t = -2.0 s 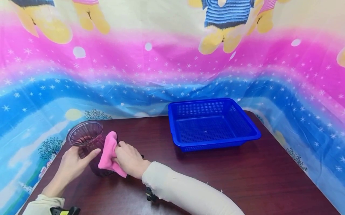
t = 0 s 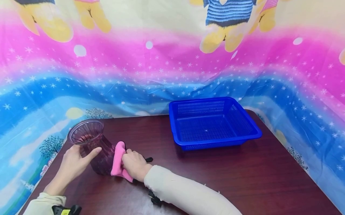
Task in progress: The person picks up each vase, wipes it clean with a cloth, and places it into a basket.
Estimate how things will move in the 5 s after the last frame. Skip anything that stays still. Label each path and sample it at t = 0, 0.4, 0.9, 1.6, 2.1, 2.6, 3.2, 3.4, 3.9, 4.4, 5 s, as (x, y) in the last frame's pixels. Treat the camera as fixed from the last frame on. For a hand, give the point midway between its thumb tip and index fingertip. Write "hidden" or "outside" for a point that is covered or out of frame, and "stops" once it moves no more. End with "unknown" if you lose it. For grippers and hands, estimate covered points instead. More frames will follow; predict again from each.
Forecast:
pink cloth: (119, 161) (119, 162) (119, 162) (118, 162) (115, 161) (112, 158) (108, 155) stops
right hand: (125, 166) (126, 166) (125, 166) (126, 169) (123, 166) (119, 162) (114, 158) stops

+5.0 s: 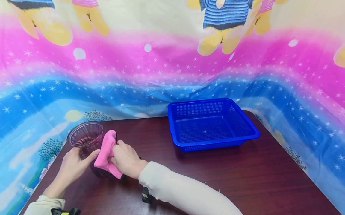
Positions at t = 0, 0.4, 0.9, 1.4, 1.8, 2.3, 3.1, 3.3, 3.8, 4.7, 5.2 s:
pink cloth: (107, 154) (108, 155) (108, 156) (109, 156) (110, 157) (111, 159) (113, 161) (114, 162) (116, 163) stops
right hand: (112, 158) (112, 158) (114, 159) (115, 160) (116, 160) (117, 162) (121, 164) (122, 166) (123, 167) stops

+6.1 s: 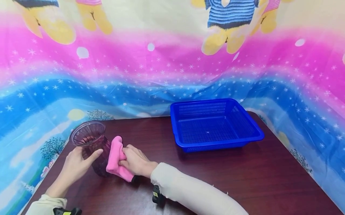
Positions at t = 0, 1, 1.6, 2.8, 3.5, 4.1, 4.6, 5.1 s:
pink cloth: (116, 159) (109, 151) (110, 150) (111, 152) (113, 153) (115, 155) (117, 156) (118, 158)
right hand: (122, 162) (115, 153) (115, 152) (117, 153) (119, 154) (121, 155) (122, 157) (124, 158)

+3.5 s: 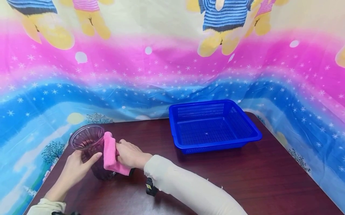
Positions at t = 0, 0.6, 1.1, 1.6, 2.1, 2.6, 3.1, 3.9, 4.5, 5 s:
pink cloth: (112, 155) (114, 157) (116, 158) (117, 159) (118, 161) (121, 164) (121, 165) (121, 164) (119, 162) (114, 155)
right hand: (118, 155) (119, 157) (121, 159) (123, 160) (124, 161) (127, 164) (128, 165) (128, 166) (126, 161) (121, 156)

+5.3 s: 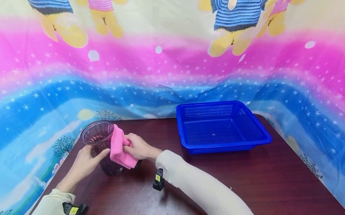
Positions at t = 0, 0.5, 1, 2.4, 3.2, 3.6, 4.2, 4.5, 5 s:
pink cloth: (120, 148) (119, 148) (119, 149) (122, 153) (125, 156) (127, 158) (129, 161) stops
right hand: (126, 148) (126, 148) (124, 149) (127, 153) (130, 156) (132, 158) (134, 160) stops

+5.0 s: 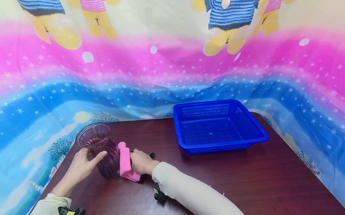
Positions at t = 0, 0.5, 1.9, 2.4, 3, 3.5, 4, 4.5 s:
pink cloth: (126, 162) (126, 162) (117, 152) (116, 147) (115, 149) (117, 151) (118, 152) (119, 153)
right hand: (131, 162) (133, 163) (125, 151) (123, 146) (121, 149) (121, 150) (122, 151) (124, 153)

